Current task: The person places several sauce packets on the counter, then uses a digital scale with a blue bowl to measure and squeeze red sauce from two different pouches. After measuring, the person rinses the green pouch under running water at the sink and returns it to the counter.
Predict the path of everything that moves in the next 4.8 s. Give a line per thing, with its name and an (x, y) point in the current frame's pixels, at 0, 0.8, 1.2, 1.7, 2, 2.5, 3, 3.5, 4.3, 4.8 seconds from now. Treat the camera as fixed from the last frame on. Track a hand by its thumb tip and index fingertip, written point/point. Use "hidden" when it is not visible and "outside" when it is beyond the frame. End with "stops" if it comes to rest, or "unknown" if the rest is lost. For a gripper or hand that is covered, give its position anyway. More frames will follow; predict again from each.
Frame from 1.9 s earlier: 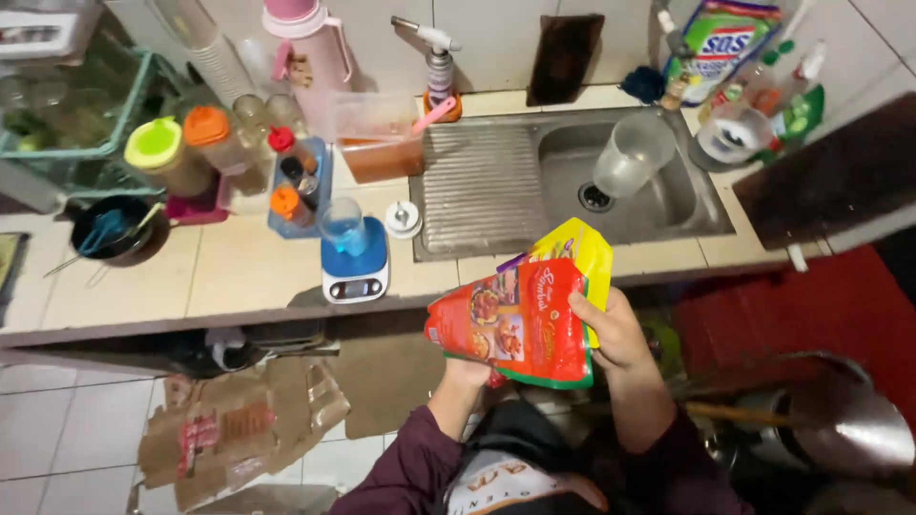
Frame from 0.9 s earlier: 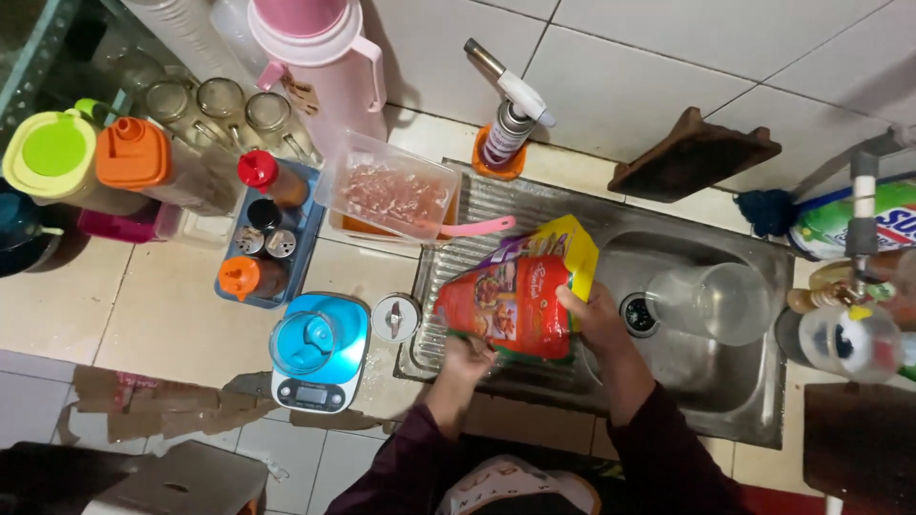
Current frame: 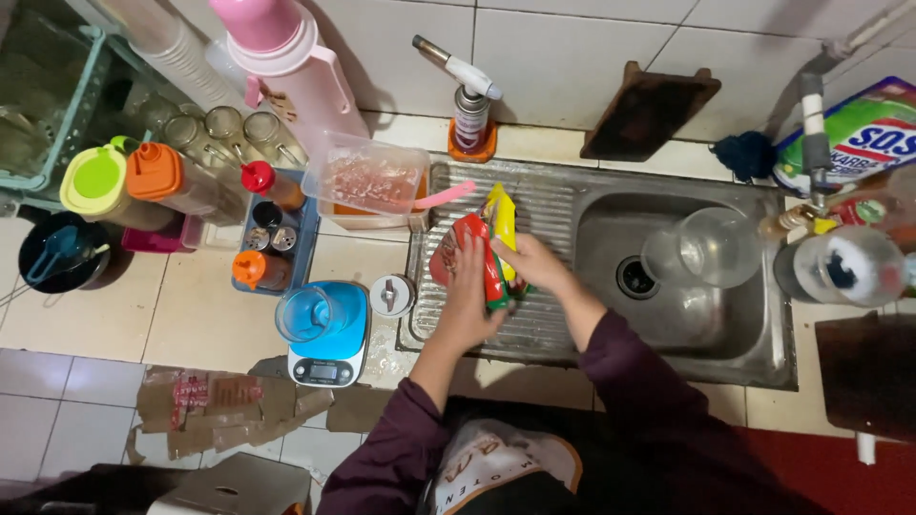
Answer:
orange-red chili sauce pouch: (467, 257) (428, 221) (431, 220) (432, 213) (434, 219) (436, 254) (436, 254) (436, 254) hidden hidden
yellow and purple sauce pouch: (499, 229) (500, 223) (484, 218) (483, 218) (485, 218) (480, 220) (480, 220) hidden hidden hidden
green ketchup pouch: (512, 286) (515, 276) (508, 240) (532, 257) (537, 249) (535, 259) (535, 259) (535, 259) hidden hidden
clear blender cup: (306, 315) (306, 315) (306, 315) (306, 315) (306, 315) (306, 315) (308, 319) (197, 335) (138, 337) hidden
left hand: (504, 316)/(482, 240) (497, 274)/(478, 221) (489, 250)/(479, 212) (478, 255)/(473, 218) (481, 282)/(477, 245) (413, 336)/(407, 308) (240, 438)/(210, 425) (153, 454)/(112, 431) outside outside
right hand: (492, 240)/(496, 259) (491, 236)/(498, 222) (493, 291)/(508, 228) (526, 282)/(546, 247) (525, 277)/(538, 253) (506, 341)/(515, 321) (314, 352)/(339, 281) (208, 362)/(228, 302) (146, 488)/(120, 479) outside

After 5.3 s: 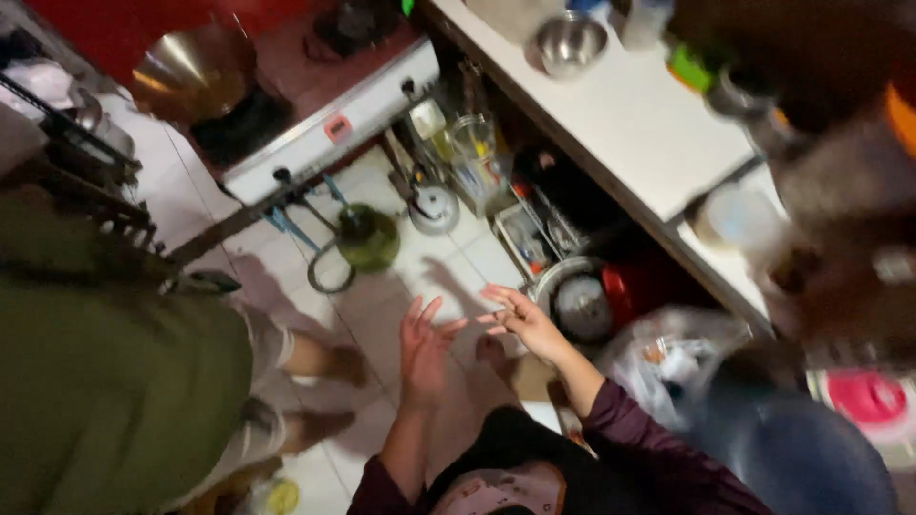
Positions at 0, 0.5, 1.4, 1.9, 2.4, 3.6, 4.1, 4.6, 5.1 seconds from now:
left hand: (429, 337)/(415, 302) (362, 158)/(354, 147) outside outside outside outside outside outside outside
right hand: (496, 313)/(488, 289) (441, 113)/(448, 109) outside outside outside outside outside outside outside

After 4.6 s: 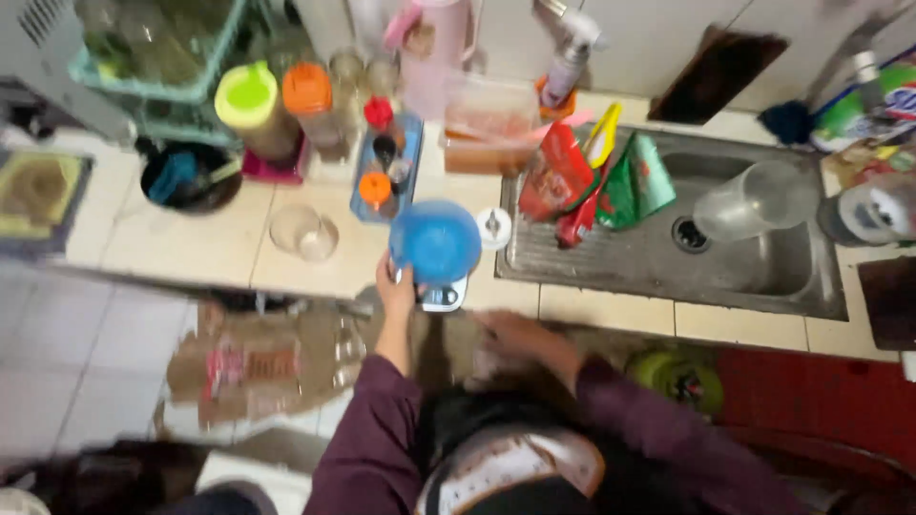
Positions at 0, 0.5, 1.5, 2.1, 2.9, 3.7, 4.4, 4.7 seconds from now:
orange-red chili sauce pouch: (555, 173) (555, 173) (555, 173) (555, 173) (550, 180) (543, 186) (555, 222) (563, 241)
left hand: (410, 262)/(388, 249) (405, 292)/(388, 272) (397, 297)/(378, 268) (399, 289)/(385, 260) (517, 216)/(518, 190) (524, 202)/(505, 171) (550, 201)/(549, 175) (544, 219)/(534, 208)
right hand: (481, 339)/(469, 316) (471, 328)/(451, 289) (476, 326)/(463, 287) (486, 326)/(481, 291) (567, 177)/(580, 172) (571, 161)/(577, 172) (607, 185)/(612, 202) (623, 199)/(626, 214)

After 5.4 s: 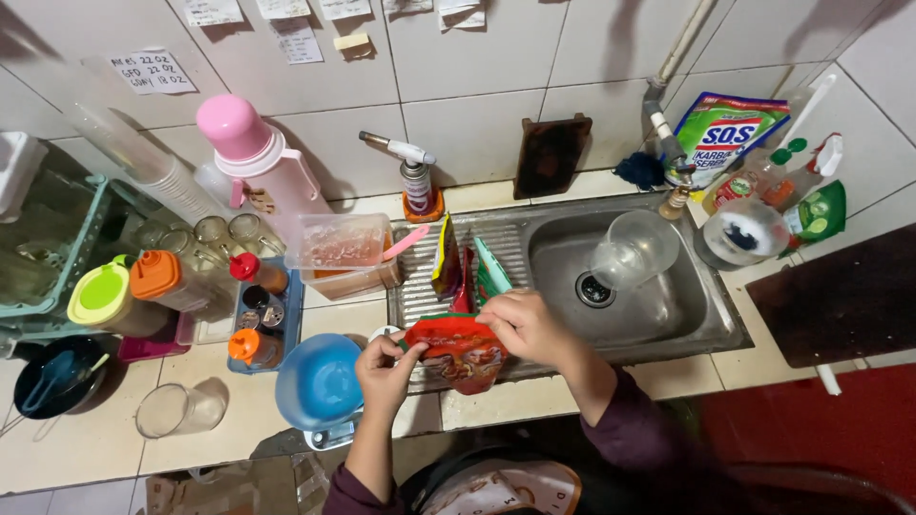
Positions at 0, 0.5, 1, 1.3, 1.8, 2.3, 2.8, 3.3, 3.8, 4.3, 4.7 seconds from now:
orange-red chili sauce pouch: (458, 352) (452, 364) (425, 357) (420, 349) (420, 348) (408, 365) (410, 363) (419, 358) (415, 355) (424, 348) (416, 353)
left hand: (419, 347)/(395, 359) (421, 348)/(403, 359) (406, 330)/(394, 337) (396, 326)/(385, 331) (422, 375)/(385, 347) (400, 347)/(345, 340) (387, 357)/(352, 344) (385, 349)/(352, 328) (404, 344)/(340, 321) (405, 344)/(351, 339) (389, 355)/(352, 352)
right hand: (479, 315)/(482, 326) (468, 350)/(474, 351) (439, 348)/(451, 352) (435, 341)/(444, 345) (447, 356)/(442, 339) (432, 380)/(423, 367) (433, 397)/(416, 382) (444, 377)/(423, 344) (457, 374)/(423, 341) (436, 362)/(429, 346) (434, 362)/(423, 342)

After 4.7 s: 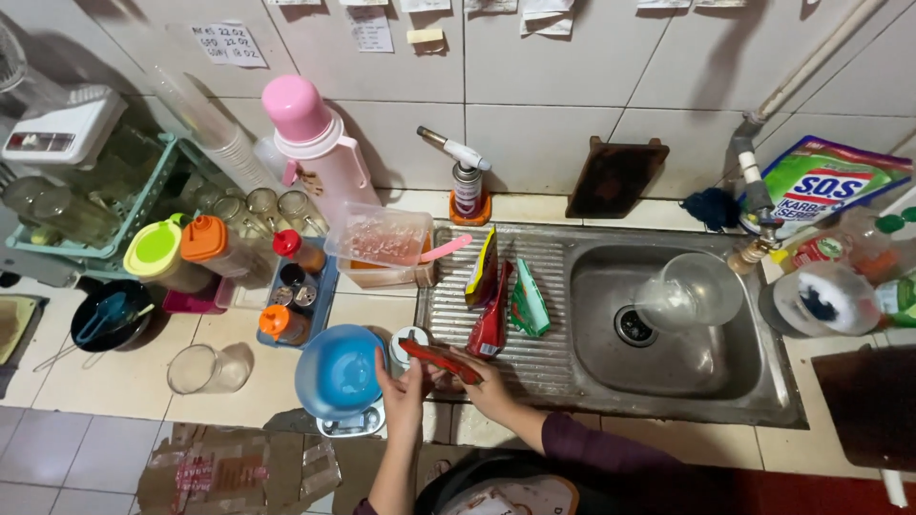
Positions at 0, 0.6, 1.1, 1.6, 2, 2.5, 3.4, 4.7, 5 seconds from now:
green ketchup pouch: (528, 300) (528, 300) (534, 297) (559, 289) (396, 301) (347, 381) (354, 402) stops
left hand: (412, 363)/(377, 350) (381, 346)/(350, 327) (497, 297)/(475, 242) (507, 315)/(468, 232) (411, 361)/(407, 315) (318, 396)/(344, 396) (328, 433)/(348, 434) (319, 388)/(356, 387) (342, 387)/(360, 385)
right hand: (455, 375)/(448, 352) (493, 375)/(473, 353) (523, 318)/(550, 282) (575, 283)/(579, 302) (411, 256)/(403, 260) (348, 410)/(366, 359) (383, 415)/(384, 401) (349, 402)/(356, 395) (298, 373)/(348, 337)

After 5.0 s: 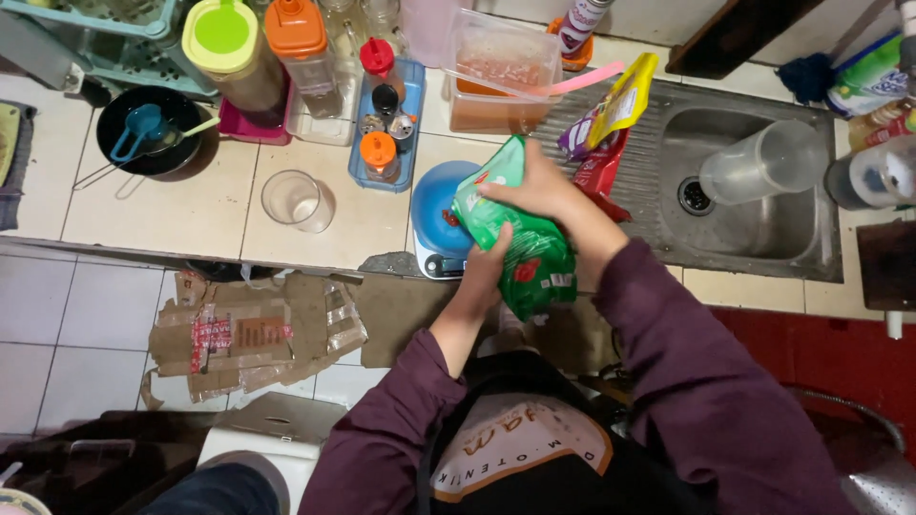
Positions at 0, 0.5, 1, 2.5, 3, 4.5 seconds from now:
green ketchup pouch: (515, 229) (521, 250) (520, 261) (526, 277) stops
left hand: (512, 214)/(509, 218) (539, 234)/(531, 241) (523, 247)/(520, 246) (530, 253)/(525, 254) (521, 247)/(522, 250) (539, 251)/(536, 257)
right hand: (474, 194)/(511, 162) (498, 221)/(538, 190) (505, 222)/(528, 210) (533, 234)/(542, 213) (475, 241)/(513, 211) (503, 229)/(519, 223)

